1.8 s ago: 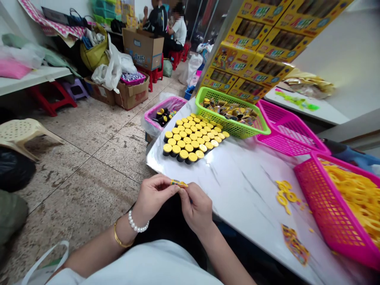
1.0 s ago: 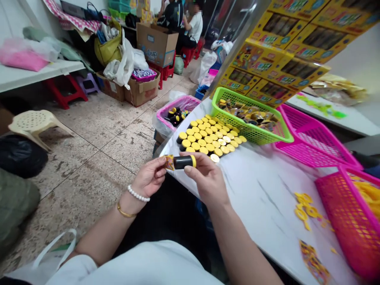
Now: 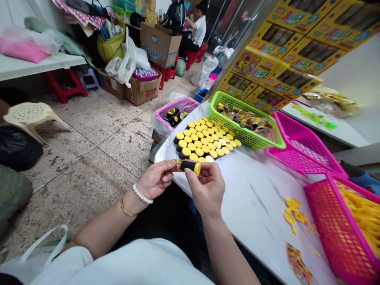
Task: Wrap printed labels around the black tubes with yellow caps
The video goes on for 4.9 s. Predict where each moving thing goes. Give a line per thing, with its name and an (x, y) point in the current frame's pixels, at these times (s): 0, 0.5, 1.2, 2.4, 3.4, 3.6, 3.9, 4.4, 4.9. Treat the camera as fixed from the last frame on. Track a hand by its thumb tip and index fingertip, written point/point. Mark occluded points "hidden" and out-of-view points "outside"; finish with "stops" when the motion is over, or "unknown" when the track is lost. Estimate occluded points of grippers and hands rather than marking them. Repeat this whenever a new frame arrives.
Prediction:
yellow printed label sleeve: (177, 165) (177, 165) (184, 177) (214, 197) hidden hidden hidden hidden hidden
black tube with yellow cap: (190, 167) (189, 168) (192, 184) (213, 199) hidden hidden hidden hidden hidden
yellow printed label sleeve: (294, 256) (294, 256) (294, 256) (294, 256) (302, 259) (302, 256) (256, 220) (200, 191) (189, 189)
left hand: (177, 162)/(174, 164) (176, 162)/(174, 164) (188, 182)/(187, 171) (220, 190)/(205, 196) (233, 194)/(225, 191) (235, 198)/(224, 193) (232, 203)/(222, 199) (198, 193)/(197, 194) (193, 190)/(189, 189)
right hand: (187, 168)/(196, 168) (185, 169)/(193, 168) (189, 191)/(197, 180) (217, 204)/(218, 193) (312, 266)/(310, 269) (313, 267)/(310, 273) (268, 225)/(267, 225) (208, 195)/(205, 192) (197, 191)/(192, 190)

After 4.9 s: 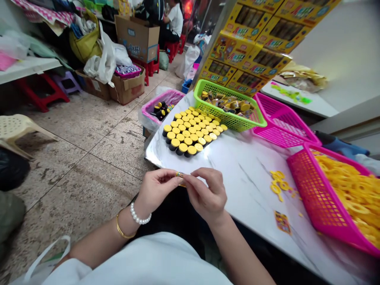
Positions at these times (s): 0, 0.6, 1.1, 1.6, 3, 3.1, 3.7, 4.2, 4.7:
yellow printed label sleeve: (180, 177) (174, 170) (181, 169) (185, 170) (195, 183) (195, 183) (199, 178) (201, 179) (204, 180)
black tube with yellow cap: (191, 151) (202, 159) (200, 170) (198, 172) (196, 188) (198, 188) (200, 184) (200, 184) (203, 186)
left hand: (184, 178)/(181, 178) (173, 167)/(171, 169) (180, 166)/(176, 167) (183, 167)/(178, 170) (197, 176)/(196, 182) (198, 177)/(196, 185) (203, 175)/(198, 186) (204, 170)/(198, 188) (209, 174)/(202, 189)
right hand: (189, 179)/(183, 178) (199, 162)/(205, 153) (199, 171)/(202, 166) (195, 172)/(201, 169) (203, 190)/(202, 185) (203, 188)/(204, 184) (203, 188)/(206, 185) (201, 190)/(201, 187) (205, 191)/(207, 183)

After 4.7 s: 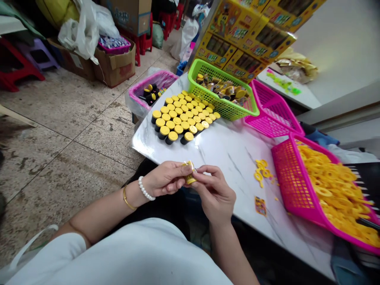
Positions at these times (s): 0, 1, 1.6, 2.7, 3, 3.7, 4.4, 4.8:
yellow printed label sleeve: (190, 171) (195, 164) hidden hidden hidden hidden hidden hidden
black tube with yellow cap: (190, 176) (197, 167) hidden hidden hidden hidden hidden hidden
yellow printed label sleeve: (261, 206) (261, 206) (261, 206) (185, 168) (185, 167) (186, 166) (167, 149) (170, 147)
black tube with yellow cap: (188, 138) (188, 138) (188, 138) (188, 138) (188, 138) (188, 138) (188, 135) (197, 144)
left hand: (197, 164)/(189, 178) (192, 163)/(192, 162) (190, 162)/(187, 160) (180, 167)/(176, 167) (181, 168)/(179, 172) (177, 166)/(179, 166) (168, 148)/(162, 151) (168, 144)/(165, 144)
right hand: (192, 180)/(194, 173) (195, 174)/(197, 166) (278, 166)/(275, 164) (188, 168)/(189, 170) (183, 169)/(186, 163) (182, 166)/(181, 171) (187, 135)/(196, 144) (205, 146)/(204, 138)

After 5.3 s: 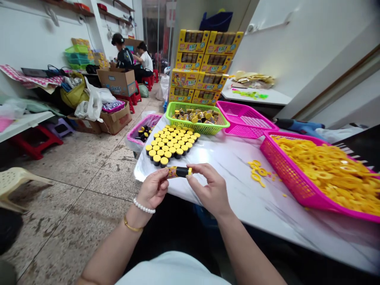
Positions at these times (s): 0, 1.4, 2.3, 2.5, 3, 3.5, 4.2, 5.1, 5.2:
yellow printed label sleeve: (172, 172) (213, 141) (215, 148) (215, 147) (215, 148) (221, 146) (217, 150) (217, 156) (218, 154)
black tube with yellow cap: (184, 172) (229, 136) (225, 150) (224, 151) (224, 152) (226, 152) (217, 153) (219, 160) (218, 158)
left hand: (168, 169)/(170, 170) (209, 137)/(205, 140) (214, 146)/(210, 148) (213, 146)/(210, 147) (213, 146)/(212, 147) (217, 144)/(212, 147) (224, 153)/(221, 149) (218, 145)/(217, 156) (217, 144)/(216, 156)
right hand: (190, 174)/(187, 167) (237, 132)/(232, 133) (233, 143)/(227, 148) (230, 144)/(227, 148) (228, 145)/(227, 149) (227, 151)/(229, 147) (220, 156)/(222, 152) stops

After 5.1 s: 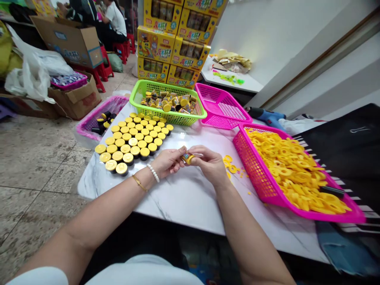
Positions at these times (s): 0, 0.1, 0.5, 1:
yellow printed label sleeve: (186, 159) (187, 157) (185, 151) hidden
black tube with yellow cap: (189, 160) (188, 158) (187, 151) hidden
left hand: (189, 143)/(187, 156) (188, 143)/(186, 157) (184, 141)/(185, 153) (192, 154)/(187, 152)
right hand: (191, 160)/(191, 153) (191, 159)/(192, 155) (181, 155)/(179, 146) (182, 98)/(195, 76)

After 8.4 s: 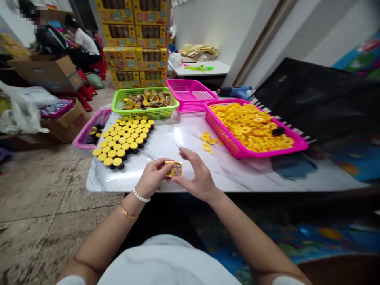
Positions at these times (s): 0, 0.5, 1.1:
stack of printed labels: (174, 169) (166, 150) (168, 151)
left hand: (178, 163)/(177, 162) (161, 155)/(155, 148) (164, 159)/(163, 155)
right hand: (172, 177)/(179, 150) (167, 153)/(169, 147) (170, 154)/(172, 150)

